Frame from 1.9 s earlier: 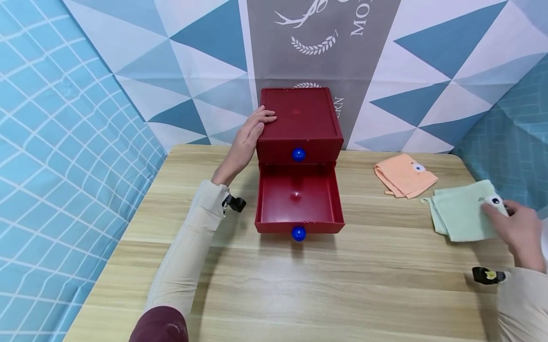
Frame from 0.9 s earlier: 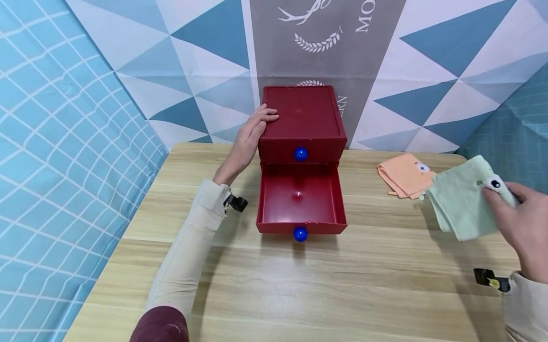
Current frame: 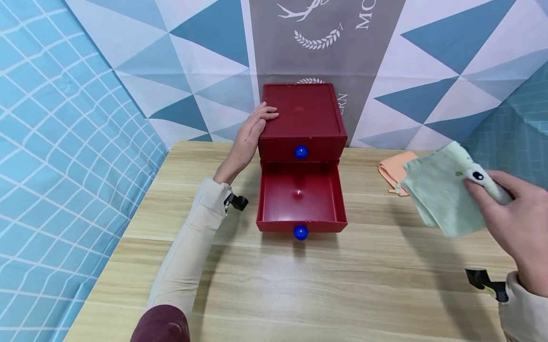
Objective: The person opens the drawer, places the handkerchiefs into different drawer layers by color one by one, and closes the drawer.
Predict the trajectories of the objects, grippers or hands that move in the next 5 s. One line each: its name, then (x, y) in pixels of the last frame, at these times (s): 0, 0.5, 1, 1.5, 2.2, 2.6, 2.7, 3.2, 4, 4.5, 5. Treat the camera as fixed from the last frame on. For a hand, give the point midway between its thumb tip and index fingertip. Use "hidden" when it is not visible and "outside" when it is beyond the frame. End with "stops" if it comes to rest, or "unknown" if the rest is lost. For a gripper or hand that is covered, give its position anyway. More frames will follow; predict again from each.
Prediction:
light green handkerchief: (447, 189) (427, 184) (398, 181) (354, 179) (308, 193) (304, 200) (303, 201) (301, 201) (301, 196) (301, 191) (301, 191)
right hand: (473, 178) (456, 175) (420, 173) (368, 170) (313, 183) (301, 194) (299, 196) (294, 192) (306, 187) (308, 248) (287, 266)

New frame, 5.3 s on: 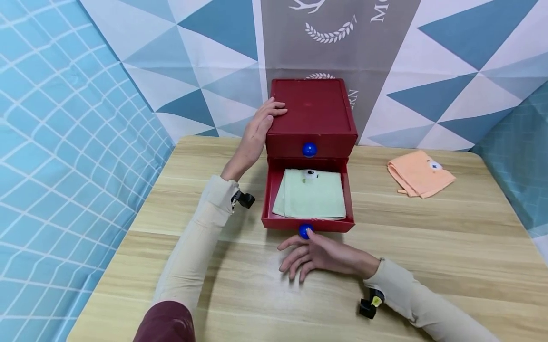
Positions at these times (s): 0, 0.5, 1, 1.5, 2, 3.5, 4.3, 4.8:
red drawer with blue knob: (307, 221) (311, 219) (312, 205) (308, 195) (309, 183) (308, 167) stops
right hand: (288, 241) (290, 233) (290, 216) (294, 209) (300, 197) (300, 176) (295, 191) (296, 196)

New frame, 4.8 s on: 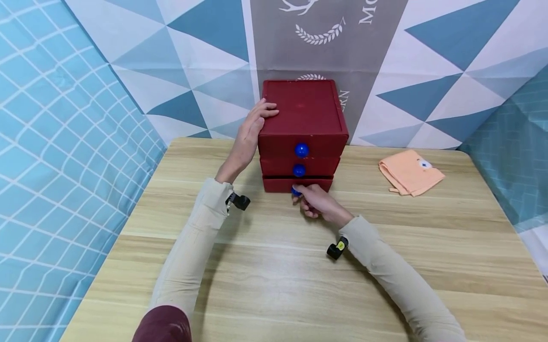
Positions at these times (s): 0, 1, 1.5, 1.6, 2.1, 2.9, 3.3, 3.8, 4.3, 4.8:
orange handkerchief: (411, 173) (411, 173) (411, 173) (411, 173) (411, 173) (411, 173) (411, 173) (411, 173) (411, 173) (399, 172)
red drawer with blue knob: (297, 185) (298, 195) (298, 199) (299, 200) (299, 207) (298, 217) stops
right hand: (289, 196) (291, 210) (292, 219) (292, 221) (291, 234) (291, 255) (294, 276) (334, 232) (378, 161) (390, 159)

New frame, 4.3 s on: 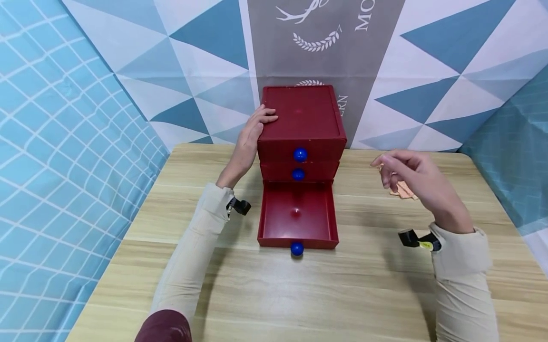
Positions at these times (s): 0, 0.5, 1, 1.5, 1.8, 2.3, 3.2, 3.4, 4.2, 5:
orange handkerchief: (403, 188) (396, 175) (395, 180) (399, 181) (399, 184) (399, 183) (392, 178) (392, 175) (385, 178) (365, 184)
right hand: (375, 164) (389, 162) (396, 171) (419, 181) (418, 189) (419, 176) (408, 161) (406, 158) (403, 158) (383, 167)

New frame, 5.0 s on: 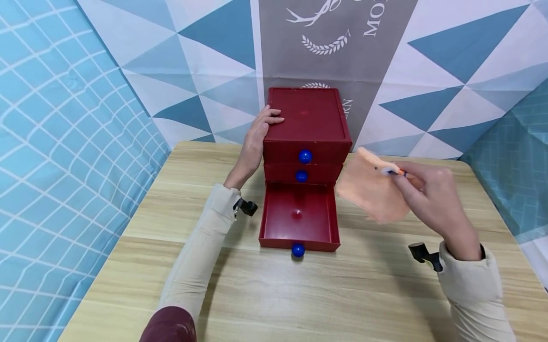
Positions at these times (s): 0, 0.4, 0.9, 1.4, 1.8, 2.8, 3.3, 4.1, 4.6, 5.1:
orange handkerchief: (372, 187) (340, 193) (310, 202) (297, 218) (295, 220) (301, 215) stops
red drawer with blue knob: (299, 222) (299, 222) (299, 222) (299, 222) (299, 222) (299, 222) (299, 222) (304, 240) (303, 227) (302, 217)
right hand: (389, 171) (354, 178) (316, 188) (294, 204) (292, 207) (308, 251) (293, 270) (288, 252) (289, 239) (288, 230)

